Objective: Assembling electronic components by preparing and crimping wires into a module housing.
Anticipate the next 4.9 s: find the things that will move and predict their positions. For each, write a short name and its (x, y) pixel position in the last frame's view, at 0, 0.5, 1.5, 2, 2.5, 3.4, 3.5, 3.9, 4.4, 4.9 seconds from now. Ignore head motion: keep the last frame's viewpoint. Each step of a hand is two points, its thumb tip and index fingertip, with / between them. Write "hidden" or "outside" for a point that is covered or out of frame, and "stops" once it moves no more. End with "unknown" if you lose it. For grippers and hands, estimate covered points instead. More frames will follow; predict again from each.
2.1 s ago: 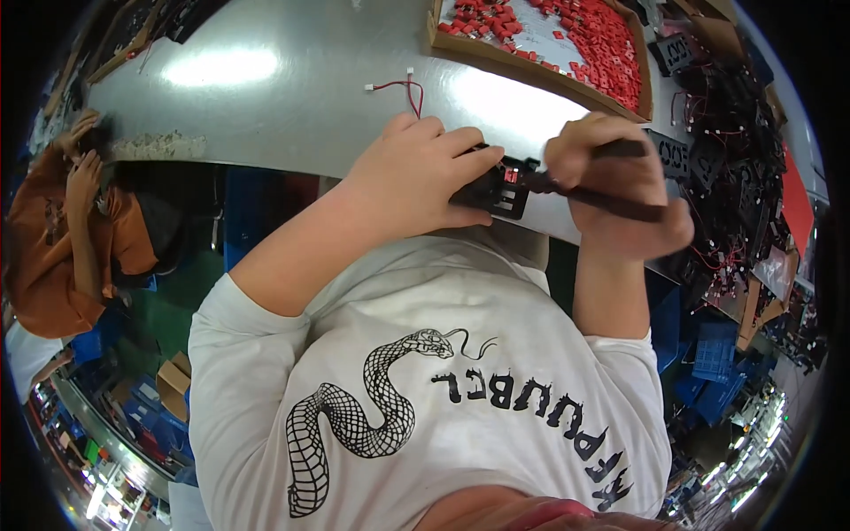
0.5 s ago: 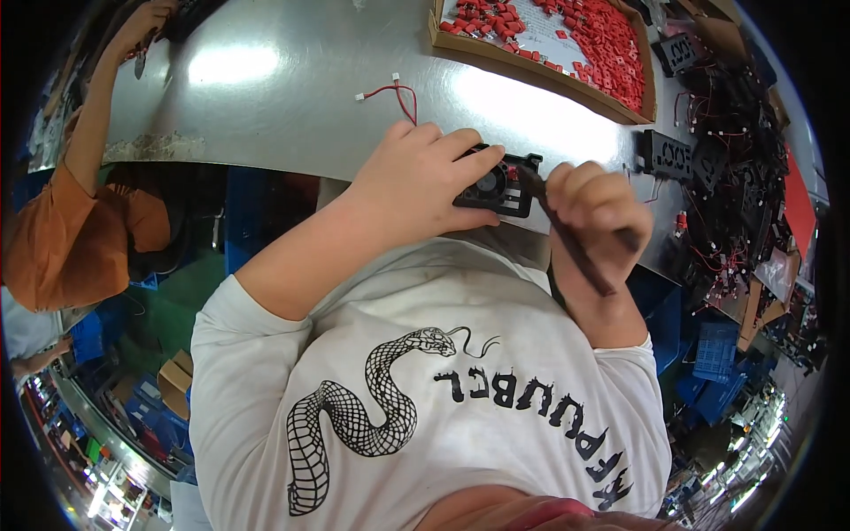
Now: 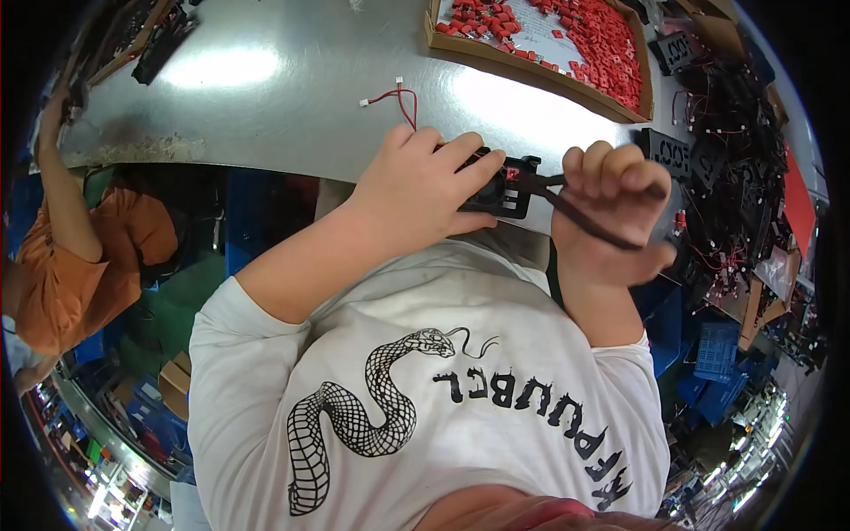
black fan module housing with wires: (489, 183) (359, 252) (187, 130) (171, 52) stops
dark cutting pliers: (571, 196) (532, 197) (543, 153) stops
black fan module housing with wires: hidden hidden hidden outside outside (439, 101) (440, 89) (439, 95) (424, 136) (459, 161)
left hand: (479, 219)/(495, 159) (363, 287)/(366, 222) (194, 146)/(172, 123) outside outside (444, 143)/(464, 99) (458, 137)/(471, 93) (464, 134)/(451, 77) (435, 180)/(425, 99) (451, 202)/(469, 123)
right hand: (676, 294)/(624, 183) (492, 258)/(509, 193) (517, 199)/(529, 154) (548, 205)/(556, 190) (548, 212)/(554, 204) (539, 20)/(540, 11) (544, 33)/(541, 18) (553, 24)/(558, 29) (497, 171)/(501, 147) (506, 174)/(505, 145)

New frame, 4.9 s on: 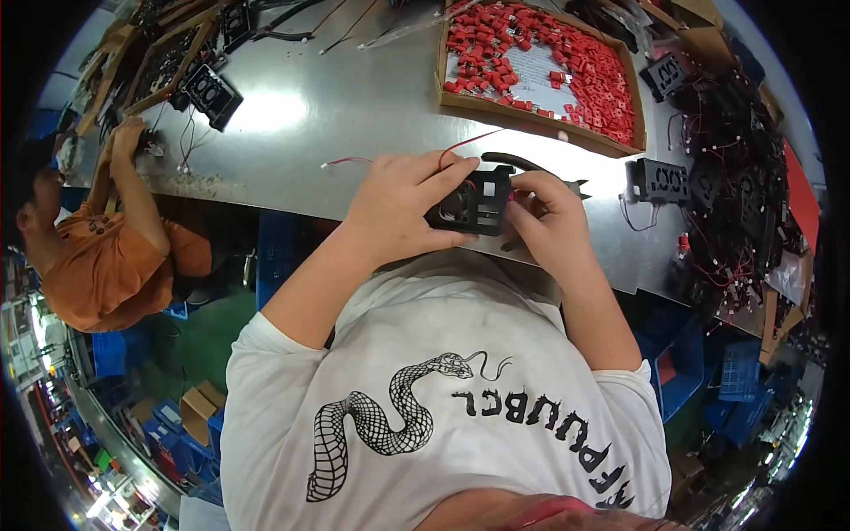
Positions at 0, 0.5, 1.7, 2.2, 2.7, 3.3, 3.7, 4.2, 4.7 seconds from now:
dark cutting pliers: (545, 178) (545, 178) (545, 178) (545, 178) (545, 178) (545, 178) (545, 178) (570, 233) (571, 201)
black fan module housing with wires: (465, 200) (462, 209) (464, 217) (478, 201) (478, 202) (477, 208) (478, 206) (473, 196) (500, 215)
small red connector: (511, 195) (489, 198) hidden (500, 192) (501, 193) hidden hidden hidden hidden
small red connector: hidden hidden hidden hidden (546, 72) (505, 196) (500, 195) (492, 186) (521, 205)
left hand: (461, 238)/(471, 166) (466, 251)/(468, 173) (465, 249)/(469, 187) (476, 236)/(482, 174) (480, 237)/(483, 175) (482, 238)/(483, 178) (479, 236)/(479, 176) (470, 224)/(471, 166) (496, 242)/(503, 189)
right hand: (510, 210)/(508, 183) (505, 215)/(534, 208) (494, 215)/(494, 197) (576, 88)/(574, 72) (544, 82)/(548, 77) (515, 207)/(510, 192) (520, 213)/(515, 183) (571, 251)/(566, 196) (654, 196)/(566, 179)

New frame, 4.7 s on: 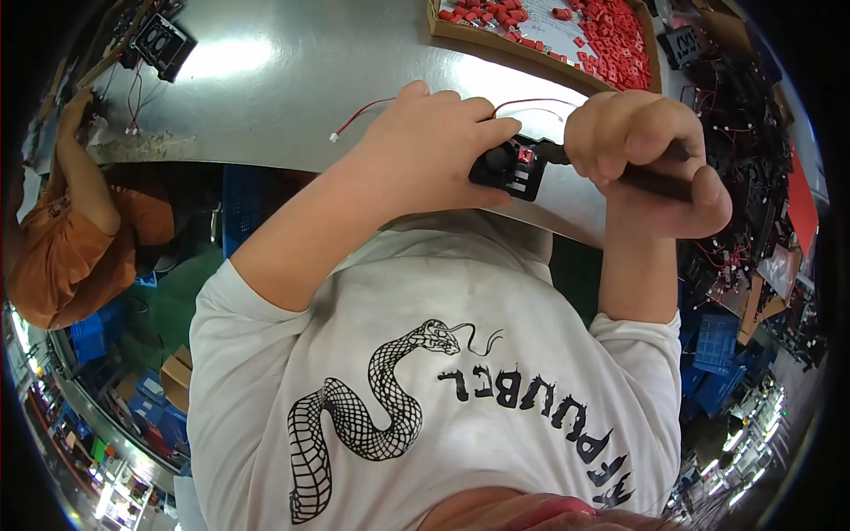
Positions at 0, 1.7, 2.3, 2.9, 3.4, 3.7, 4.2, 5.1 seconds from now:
dark cutting pliers: (611, 167) (631, 165) (660, 180) (656, 170) (631, 154) (625, 144) (606, 162) (590, 187)
left hand: (493, 195)/(505, 136) (492, 204)/(508, 147) (490, 199)/(506, 141) (491, 204)/(506, 143) (488, 200)/(505, 140) (486, 201)/(504, 143) (488, 203)/(505, 144) (500, 211)/(505, 143)
right hand: (707, 183)/(606, 138) (655, 192)/(569, 157) (641, 182)/(566, 164) (752, 323)/(699, 227) (731, 253)/(657, 172) (709, 261)/(615, 170) (655, 208)/(563, 159) (699, 302)/(660, 156)

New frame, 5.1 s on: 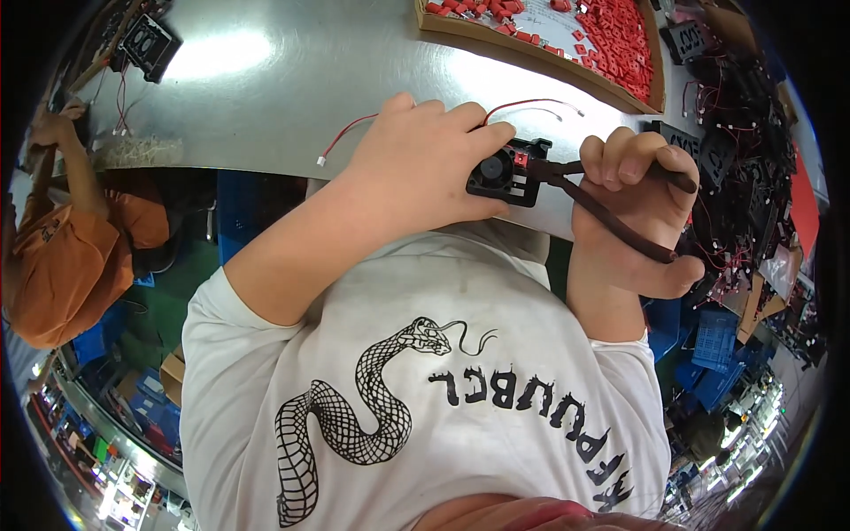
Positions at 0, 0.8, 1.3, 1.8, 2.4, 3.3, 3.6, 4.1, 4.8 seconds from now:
dark cutting pliers: (587, 186) (611, 179) (672, 165) (674, 196) (620, 190) (622, 200) (623, 192) (628, 199) (626, 184)
black fan module housing with wires: (497, 170) (499, 167) (493, 163) (492, 166) (490, 171) (504, 185) (502, 177) (504, 177) (498, 171)
left hand: (494, 207)/(499, 135) (492, 209)/(499, 140) (483, 203)/(495, 136) (490, 209)/(499, 135) (490, 204)/(497, 137) (503, 212)/(509, 150) (498, 200)/(503, 143) (497, 203)/(503, 144) (493, 196)/(500, 137)
right hand: (702, 309)/(665, 151) (631, 187)/(603, 125) (749, 271)/(702, 96) (767, 296)/(723, 126) (735, 255)/(634, 190) (683, 206)/(574, 169) (673, 191)/(581, 171) (654, 223)/(570, 193) (699, 223)/(595, 185)

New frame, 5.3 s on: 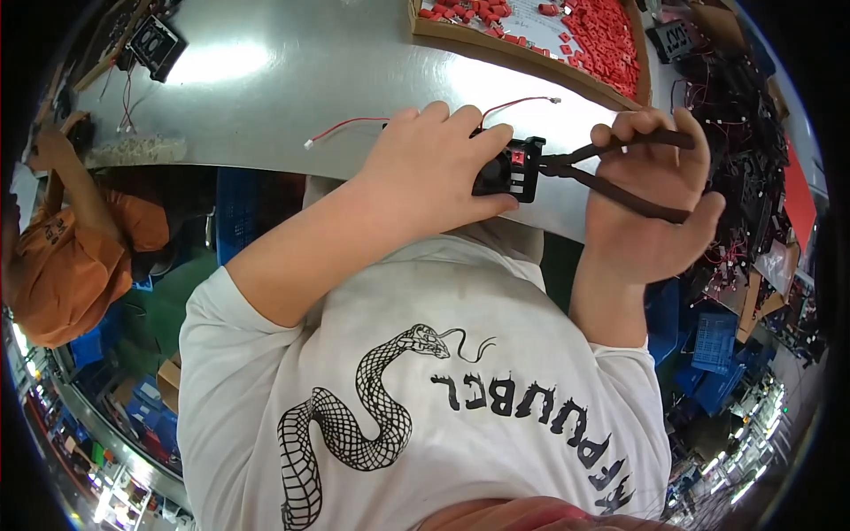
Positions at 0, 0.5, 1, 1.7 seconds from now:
dark cutting pliers: (598, 167) (583, 172) (571, 167) (534, 200)
left hand: (496, 200)/(497, 136) (500, 203)/(499, 139) (491, 200)/(490, 134) (493, 215)/(500, 174)
right hand: (731, 220)/(671, 109) (716, 236)/(673, 123) (701, 232)/(665, 132) (587, 195)/(511, 224)

